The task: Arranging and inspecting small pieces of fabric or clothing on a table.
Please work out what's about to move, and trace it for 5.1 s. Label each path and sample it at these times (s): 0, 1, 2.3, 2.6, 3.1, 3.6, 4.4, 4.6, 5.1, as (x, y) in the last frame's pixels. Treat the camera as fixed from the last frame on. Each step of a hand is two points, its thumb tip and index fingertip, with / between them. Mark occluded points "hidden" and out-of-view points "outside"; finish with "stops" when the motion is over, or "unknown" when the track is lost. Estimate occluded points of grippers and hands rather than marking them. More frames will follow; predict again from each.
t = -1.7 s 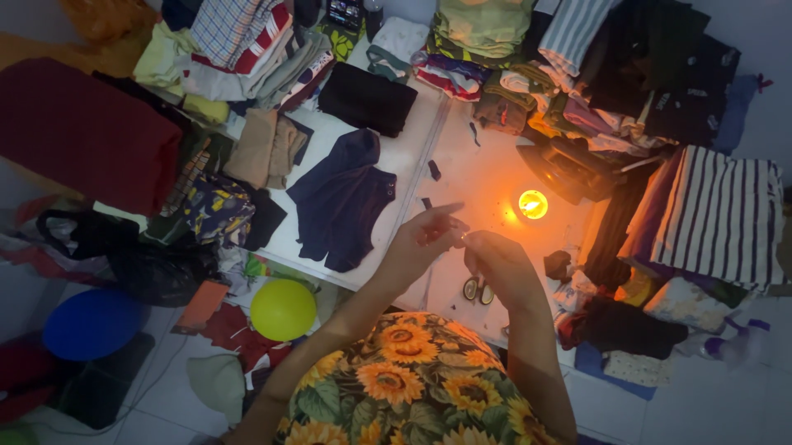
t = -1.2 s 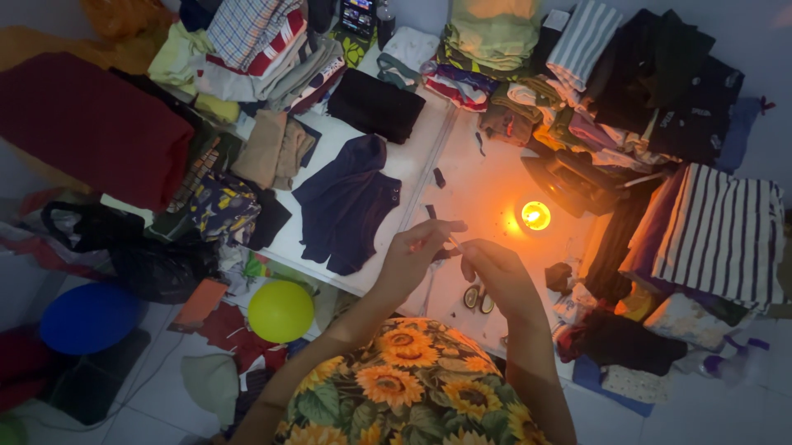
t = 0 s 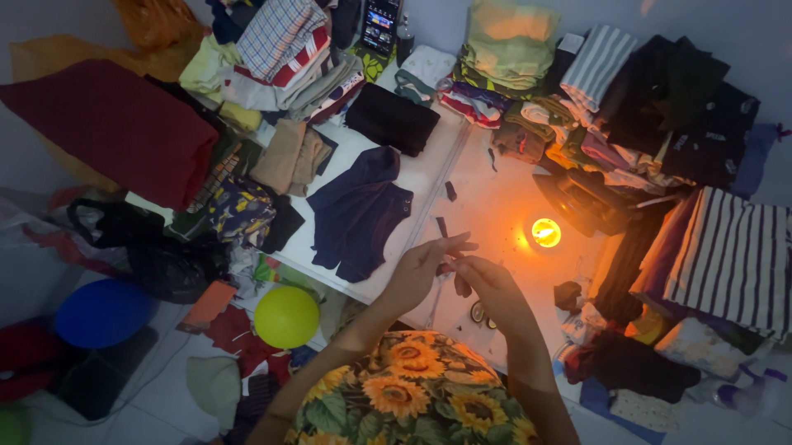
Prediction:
thin translucent glue stick: (450, 258) (432, 246) (434, 259) (437, 257) (442, 256) (439, 255) (438, 269) stops
left hand: (441, 242)/(467, 237) (418, 240)/(435, 218) (420, 247)/(427, 244) (424, 241)/(430, 242) (428, 240)/(434, 244) (431, 247)/(441, 230) (433, 263)/(439, 264) (433, 264)/(439, 263) (428, 262)/(430, 263)
right hand: (461, 266)/(450, 279) (447, 258)/(437, 279) (444, 270)/(440, 286) (449, 269)/(446, 283) (453, 265)/(446, 280) (448, 263)/(439, 273) (445, 280)/(439, 294) (446, 278)/(440, 293) (439, 283)/(436, 292)

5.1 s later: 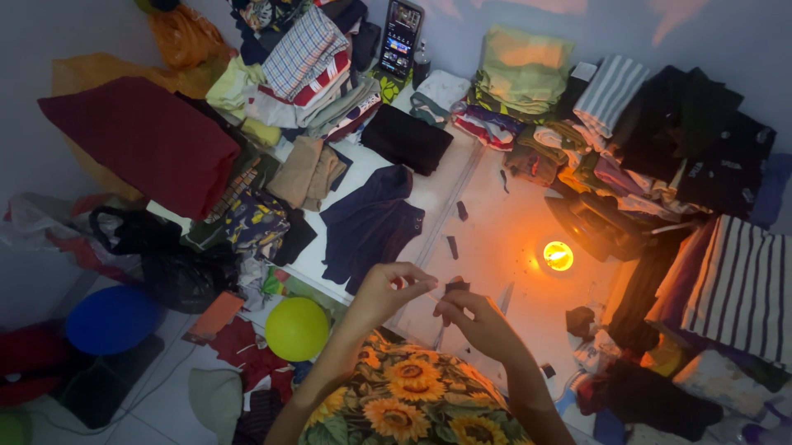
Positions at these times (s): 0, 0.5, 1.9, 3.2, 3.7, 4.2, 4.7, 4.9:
thin translucent glue stick: (437, 295) (437, 280) (442, 282) (440, 283) (445, 281) stops
left hand: (431, 285)/(433, 286) (419, 263)/(423, 259) (431, 272)/(433, 271) (428, 274)/(429, 284) (433, 277)/(432, 283) (432, 278)/(429, 275) stops
right hand: (441, 306)/(439, 316) (450, 297)/(445, 307) (454, 295)/(448, 305) (455, 296)/(448, 303) (461, 292)/(455, 285) stops

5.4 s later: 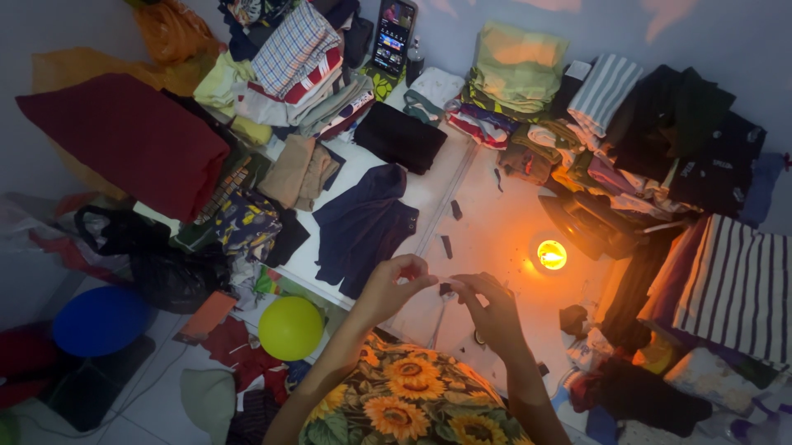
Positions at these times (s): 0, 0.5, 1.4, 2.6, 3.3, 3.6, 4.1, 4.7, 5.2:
thin translucent glue stick: (445, 279) (449, 278) (521, 273) (537, 279) (546, 286) (546, 284) (550, 287) (547, 287) (545, 291)
left hand: (435, 280)/(425, 280) (435, 279)/(425, 280) (423, 289)/(425, 284) (344, 313)/(330, 297) (330, 262)/(316, 244) (331, 264)/(316, 247) stops
right hand: (456, 289)/(452, 280) (462, 288)/(456, 267) (527, 285)/(523, 283) (541, 286)/(541, 282) (548, 293)/(546, 289) stops

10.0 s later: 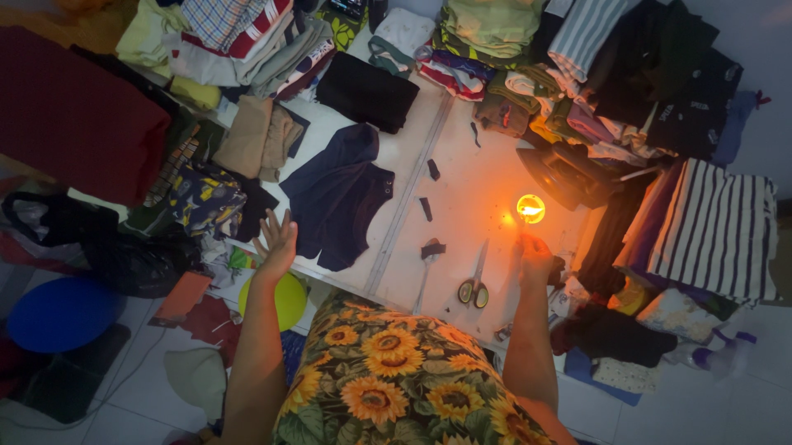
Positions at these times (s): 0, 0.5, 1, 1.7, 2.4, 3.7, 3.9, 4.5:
thin translucent glue stick: (523, 227) (524, 228) (525, 228) (526, 229) (525, 228) (531, 224) (522, 224) (446, 212)
left hand: (297, 223)/(285, 207) (296, 223)/(286, 208) (297, 225)/(287, 209) (297, 226)/(287, 210) (298, 226)/(288, 209) (297, 228)/(288, 214) (296, 231)/(290, 216) (293, 252)/(278, 235)
right hand: (525, 234)/(522, 232) (525, 235)/(523, 234) (526, 235)/(524, 233) (526, 236)/(524, 235) (527, 235)/(524, 232) (527, 229)/(530, 228) (526, 228)/(527, 224) (450, 229)/(452, 225)

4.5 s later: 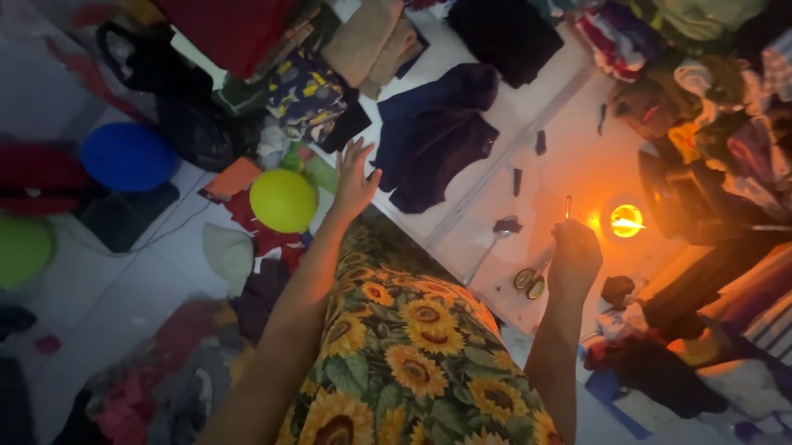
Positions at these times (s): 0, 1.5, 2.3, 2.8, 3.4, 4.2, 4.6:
thin translucent glue stick: (568, 208) (398, 167) (400, 170) (408, 177) (415, 183) (425, 194) (429, 203)
right hand: (563, 227)/(565, 222) (409, 171)/(410, 170) (410, 175)/(412, 174) (417, 182)/(419, 180) (426, 190)/(427, 189) (435, 201)/(437, 199) (441, 211)/(441, 209)

